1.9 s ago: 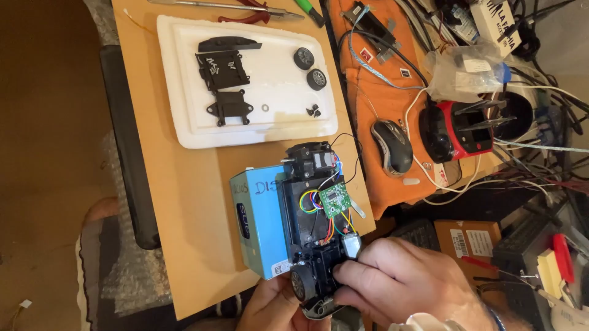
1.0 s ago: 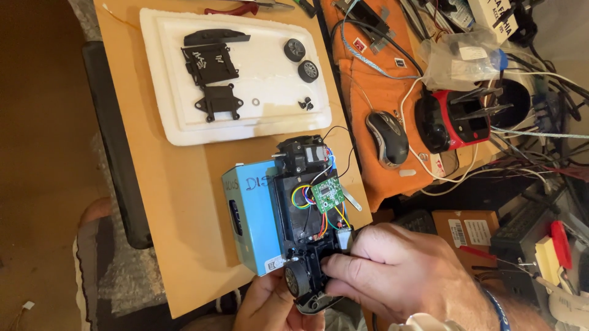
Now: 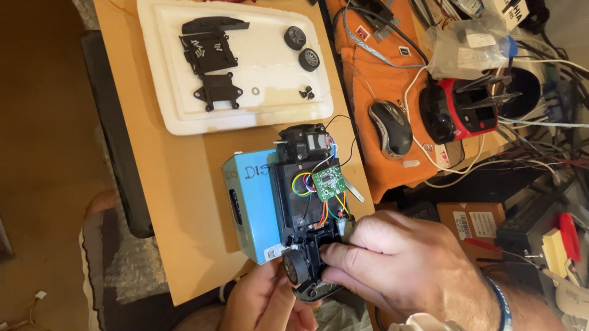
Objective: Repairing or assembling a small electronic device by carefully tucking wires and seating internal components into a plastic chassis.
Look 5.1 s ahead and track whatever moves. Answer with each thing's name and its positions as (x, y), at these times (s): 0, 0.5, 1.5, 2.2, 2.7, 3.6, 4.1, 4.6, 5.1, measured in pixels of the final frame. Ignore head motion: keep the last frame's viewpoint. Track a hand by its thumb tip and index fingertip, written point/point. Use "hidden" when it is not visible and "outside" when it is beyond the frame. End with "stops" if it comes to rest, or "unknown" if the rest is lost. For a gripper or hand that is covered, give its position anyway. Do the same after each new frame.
left hand: (292, 274)/(309, 247) (303, 268)/(322, 260) (301, 261)/(318, 257) (306, 255)/(326, 267) (302, 259)/(321, 262) (278, 304)/(278, 265) outside/(311, 315) (345, 295)/(346, 290) (344, 300)/(342, 276)
right hand: (324, 278)/(325, 252) (329, 279)/(328, 256) (337, 269)/(334, 253) (337, 268)/(334, 253) (334, 264)/(335, 255) (364, 269)/(355, 252) (368, 241)/(361, 235) (310, 270)/(314, 265) (310, 267)/(311, 263)

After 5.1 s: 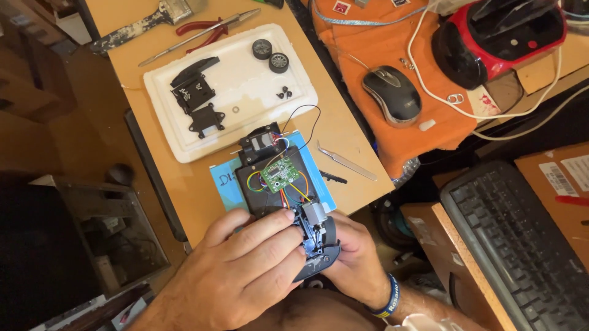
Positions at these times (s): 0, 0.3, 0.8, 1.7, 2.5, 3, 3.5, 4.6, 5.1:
left hand: (295, 277)/(299, 256) (290, 272)/(298, 256) (290, 272)/(296, 257) (292, 264)/(295, 254) (292, 265)/(293, 256) (284, 260)/(289, 257) (292, 281)/(287, 265) (291, 279)/(279, 264) (257, 326)/(235, 278)
right hand: (300, 251)/(309, 248) (298, 249)/(305, 246) (298, 243)/(306, 248) (301, 243)/(309, 255) (300, 245)/(313, 255) (297, 250)/(317, 254) (351, 245)/(341, 234) (359, 244)/(360, 226) (384, 230)/(386, 212)

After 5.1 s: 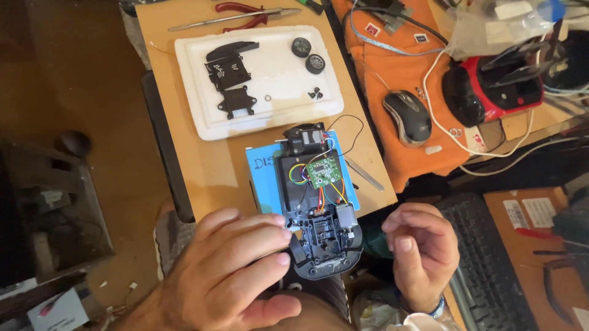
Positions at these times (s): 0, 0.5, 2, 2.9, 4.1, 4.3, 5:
left hand: (295, 314)/(280, 263) (297, 278)/(287, 241) (307, 284)/(290, 236) (270, 279)/(276, 251) (311, 256)/(307, 252) (317, 261)/(314, 254) (300, 298)/(294, 245)
right hand: (405, 236)/(405, 220) (396, 250)/(390, 230) (409, 198)/(409, 185) (411, 222)/(411, 214) (378, 249)/(376, 233) (357, 260)/(350, 240) (355, 248)/(356, 233)

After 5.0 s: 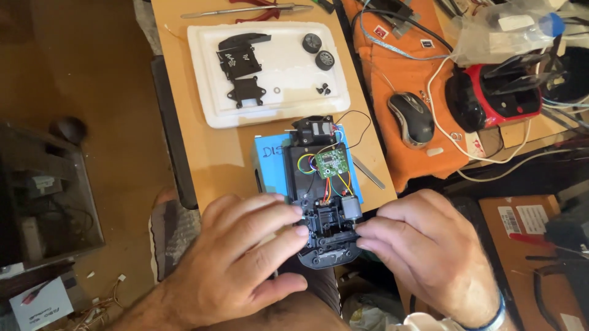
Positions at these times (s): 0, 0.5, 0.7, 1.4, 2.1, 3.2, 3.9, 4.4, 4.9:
thin black plastic steering link: (333, 240) (335, 241) (334, 242) (331, 244) (331, 245) (333, 244) (370, 246) (353, 255) (352, 280)
left hand: (305, 285)/(302, 233) (305, 265)/(303, 243) (307, 265)/(304, 242) (314, 285)/(309, 238) (311, 276)/(307, 234) (319, 285)/(313, 242) (308, 293)/(306, 236) (312, 288)/(311, 238) (319, 239)/(327, 229)
right hand: (360, 240)/(361, 226) (362, 242)/(365, 229) (360, 245)/(362, 232) (351, 249)/(354, 235) (355, 248)/(356, 234) (355, 248)/(357, 233) (390, 247)/(392, 235) (369, 259)/(371, 251) (364, 269)/(355, 263)

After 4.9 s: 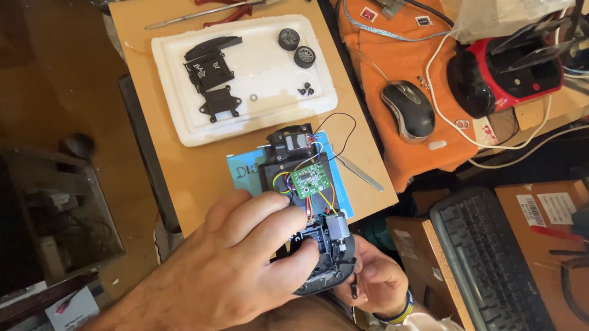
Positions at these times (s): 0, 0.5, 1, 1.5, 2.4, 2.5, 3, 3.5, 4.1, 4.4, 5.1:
thin black plastic steering link: (353, 287) hidden hidden hidden hidden hidden (344, 282) outside (317, 322) (322, 310) (312, 271)
left hand: (300, 260)/(307, 249) (303, 242)/(306, 253) (309, 250)/(294, 258) (307, 246)/(294, 258) (306, 243)/(291, 256) (305, 245)/(292, 256) (295, 297)/(313, 251) outside (295, 325)/(287, 328) (297, 321)/(295, 317) (280, 304)/(268, 273)
right hand: (366, 274)/(356, 268) (311, 260)/(316, 264) (301, 260)/(311, 265) (307, 260)/(322, 267) (305, 259)/(328, 272) (309, 259)/(329, 273) (325, 264)/(324, 261) outside/(340, 309) (339, 320)/(341, 306) (346, 309)/(347, 296) (356, 271)/(355, 259)

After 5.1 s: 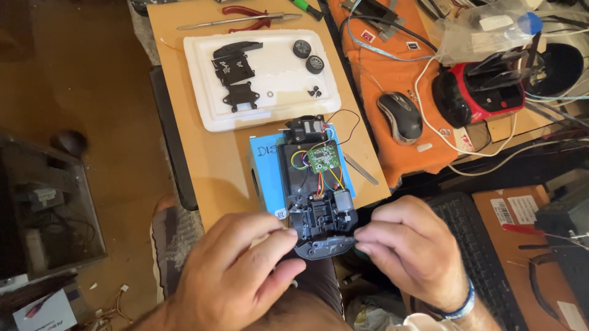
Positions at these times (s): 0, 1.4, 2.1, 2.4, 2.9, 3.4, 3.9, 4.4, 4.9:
thin black plastic steering link: (326, 239) (329, 232) (335, 232) (338, 232) (338, 230) (340, 229) hidden hidden hidden
left hand: (300, 262)/(292, 233) (311, 257)/(309, 236) (326, 259)/(332, 244) (337, 262)/(339, 243) (332, 257)/(335, 240) (328, 247)/(335, 240) (325, 248)/(334, 240) (335, 240)/(335, 229) (333, 239)/(336, 226)
right hand: (361, 243)/(360, 233) (354, 237)/(349, 226) (367, 256)/(370, 239) (367, 230)/(369, 225) (356, 226)/(356, 220) (363, 220)/(354, 214) (355, 229)/(355, 214) stops

